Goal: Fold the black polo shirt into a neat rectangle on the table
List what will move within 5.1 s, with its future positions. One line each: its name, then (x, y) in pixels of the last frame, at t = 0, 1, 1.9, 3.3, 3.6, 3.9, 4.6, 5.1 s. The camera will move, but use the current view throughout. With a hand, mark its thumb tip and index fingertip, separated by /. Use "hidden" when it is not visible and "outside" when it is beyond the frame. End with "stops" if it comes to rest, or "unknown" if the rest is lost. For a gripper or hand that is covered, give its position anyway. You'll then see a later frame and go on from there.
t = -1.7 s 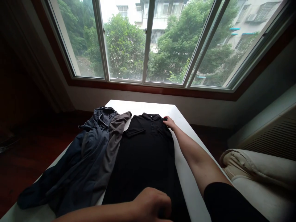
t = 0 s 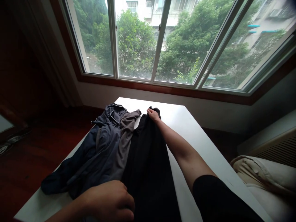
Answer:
black polo shirt: (149, 160) (148, 159) (162, 164) (175, 186) (175, 186) (169, 177) (165, 170) (164, 168)
left hand: (130, 218)/(133, 216) (128, 182)/(132, 166) (135, 187)/(139, 191) outside (159, 160)/(159, 160) (159, 141)/(156, 134) (152, 135)/(152, 133) (157, 131)/(156, 127)
right hand: (147, 110)/(147, 109) (156, 121)/(159, 117) (172, 126)/(174, 122) outside (187, 177)/(183, 179) (170, 144)/(168, 141) (160, 132)/(161, 128) (158, 131)/(160, 126)

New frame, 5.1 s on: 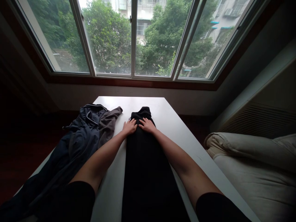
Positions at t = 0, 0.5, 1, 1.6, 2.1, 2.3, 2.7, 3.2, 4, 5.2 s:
left hand: (137, 125)/(137, 121) (136, 120)/(136, 117) (136, 117)/(136, 118) (136, 122)/(137, 119) (140, 125)/(140, 121) (143, 135)/(143, 127) (138, 143)/(140, 134) (128, 198)/(140, 178) (131, 194)/(136, 185) (126, 134)/(130, 143)
right hand: (139, 125)/(140, 120) (139, 123)/(140, 118) (139, 124)/(140, 119) (139, 122)/(140, 118) (148, 133)/(148, 126) (148, 134)/(148, 126) (151, 133)/(150, 128) (166, 161)/(159, 153) (168, 188)/(160, 180) (168, 138)/(163, 142)

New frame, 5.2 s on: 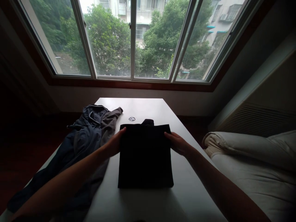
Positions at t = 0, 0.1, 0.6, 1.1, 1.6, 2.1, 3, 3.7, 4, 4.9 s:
black polo shirt: (145, 155) (144, 149) (143, 141) (145, 142) stops
left hand: (127, 130)/(131, 138) (131, 120)/(133, 126) (134, 117)/(134, 119) (141, 122)/(141, 120) (141, 131)/(139, 125) (139, 133)/(137, 128) (143, 138)/(142, 131) (143, 152)/(146, 143) (142, 159)/(149, 150) (143, 167)/(149, 152)
right hand: (164, 133)/(161, 138) (157, 123)/(155, 126) (154, 121)/(154, 124) (158, 121)/(157, 119) (144, 128)/(145, 122) (146, 128)/(146, 122) (147, 128)/(145, 123) stops

